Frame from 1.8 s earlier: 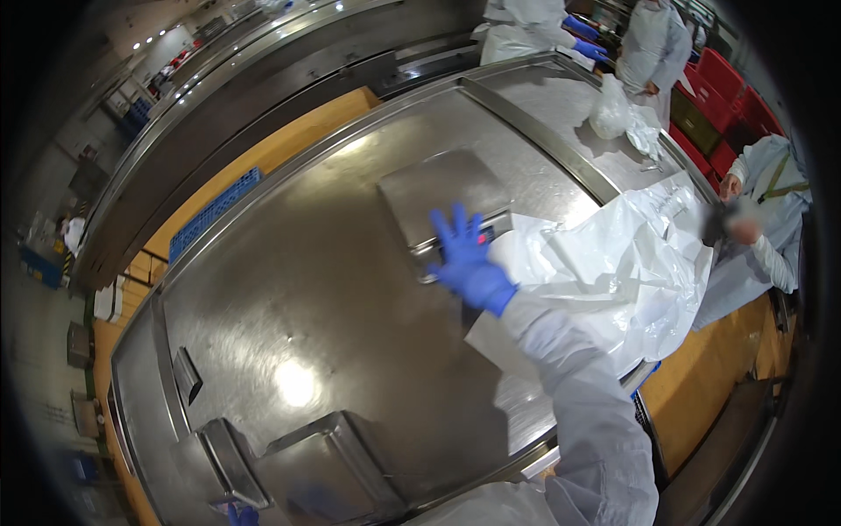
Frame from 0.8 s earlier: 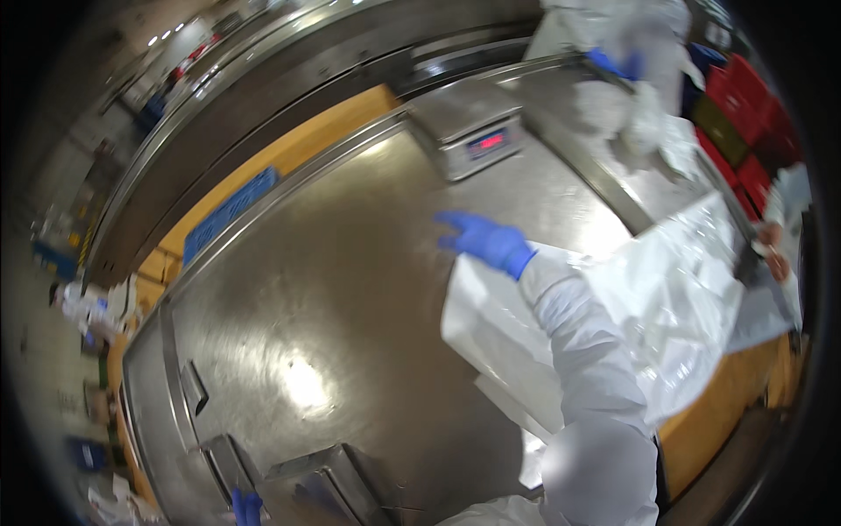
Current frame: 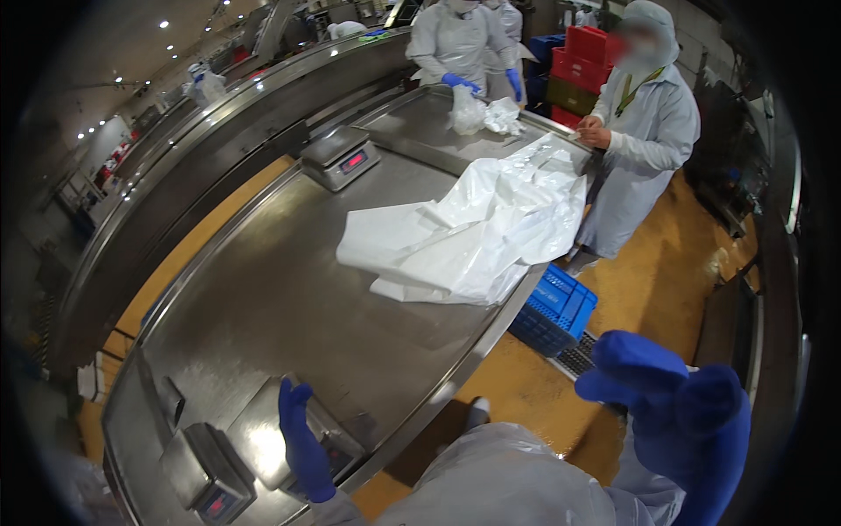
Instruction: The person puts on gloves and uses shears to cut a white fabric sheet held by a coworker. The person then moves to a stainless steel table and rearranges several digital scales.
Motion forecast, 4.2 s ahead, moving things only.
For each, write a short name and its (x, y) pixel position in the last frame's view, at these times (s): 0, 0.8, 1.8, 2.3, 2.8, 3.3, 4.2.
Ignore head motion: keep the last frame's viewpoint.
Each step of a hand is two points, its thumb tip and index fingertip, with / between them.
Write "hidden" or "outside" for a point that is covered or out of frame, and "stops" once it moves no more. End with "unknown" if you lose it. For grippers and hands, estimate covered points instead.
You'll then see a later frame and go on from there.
left hand: (296, 411)/(287, 386) (369, 381)/(352, 357) (355, 435)/(331, 415) (350, 407)/(331, 388) (368, 349)/(354, 333) (394, 332)/(383, 329) (418, 287)/(404, 300)
right hand: (672, 470)/(630, 458) (776, 251)/(773, 283) (673, 208)/(705, 190) (747, 263)/(718, 274) (559, 118)/(547, 103) (509, 160)/(510, 153) (519, 151)/(520, 155)

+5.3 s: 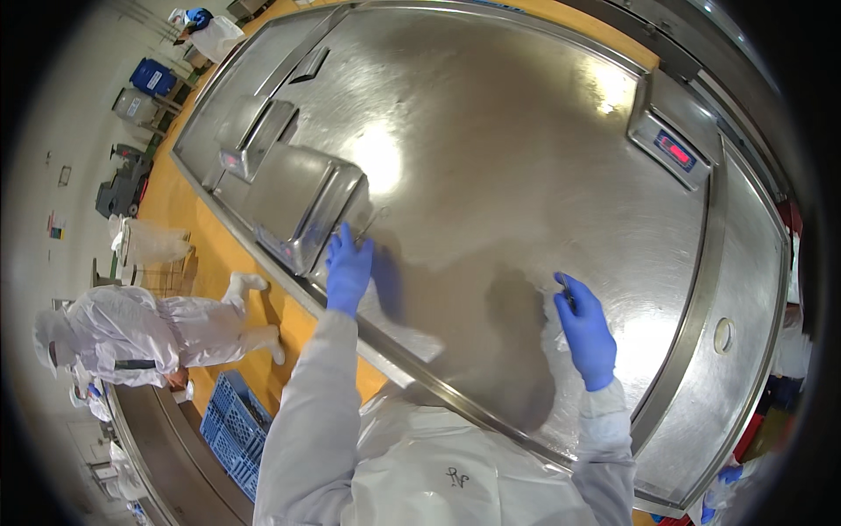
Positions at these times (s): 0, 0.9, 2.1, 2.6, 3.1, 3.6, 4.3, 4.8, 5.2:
large steel digital scale: (305, 208) (309, 200) (450, 271) (579, 316) (572, 305) (575, 307) (582, 310) stops
roll of clear tape: (723, 334) (723, 334) (723, 334) (723, 334) (723, 334) (723, 334) (723, 334) (563, 337) (391, 323)
small metal scissors: (369, 222) (431, 293) (564, 419) (613, 404) (598, 382) (653, 375) (679, 357) (629, 367) (556, 425)
left hand: (373, 242)/(354, 227) (260, 165)/(269, 161) (406, 231)/(412, 225) (551, 266)/(548, 248) (505, 292)/(513, 262) (518, 258)/(530, 248) (494, 238)/(495, 226) (583, 351)/(599, 323) (362, 383)/(384, 367)
right hand: (558, 301)/(557, 282) (565, 469)/(567, 466) (571, 410)/(569, 409) (600, 399)/(606, 388) (582, 380)/(588, 375) (639, 377)/(661, 363) (689, 348)/(702, 340) (623, 383)/(626, 366) (540, 439)/(553, 417)

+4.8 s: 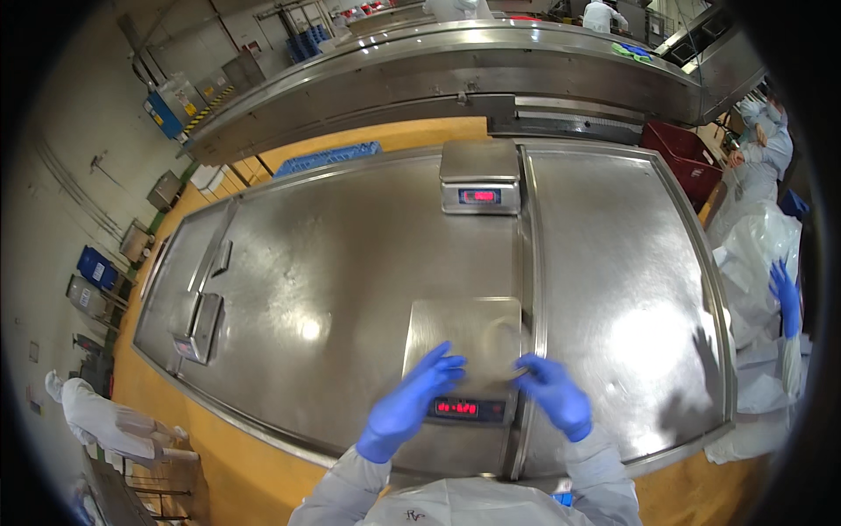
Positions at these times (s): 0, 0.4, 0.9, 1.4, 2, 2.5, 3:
roll of clear tape: (471, 386) (341, 438) (255, 513) (235, 493) hidden hidden hidden
small metal scissors: (520, 370) (496, 448) (474, 417) (562, 376) (590, 329) hidden hidden
left hand: (435, 373)/(448, 352) (310, 463)/(322, 449) (237, 519)/(235, 508) (228, 489)/(224, 478) (242, 470)/(243, 462) (241, 472)/(241, 458) (249, 516)/(250, 517)
right hand: (519, 382)/(516, 370) (484, 463)/(491, 444) (479, 429)/(478, 416) (550, 374)/(563, 363) (584, 341)/(589, 329) (567, 349)/(584, 334) (217, 415)/(214, 408)

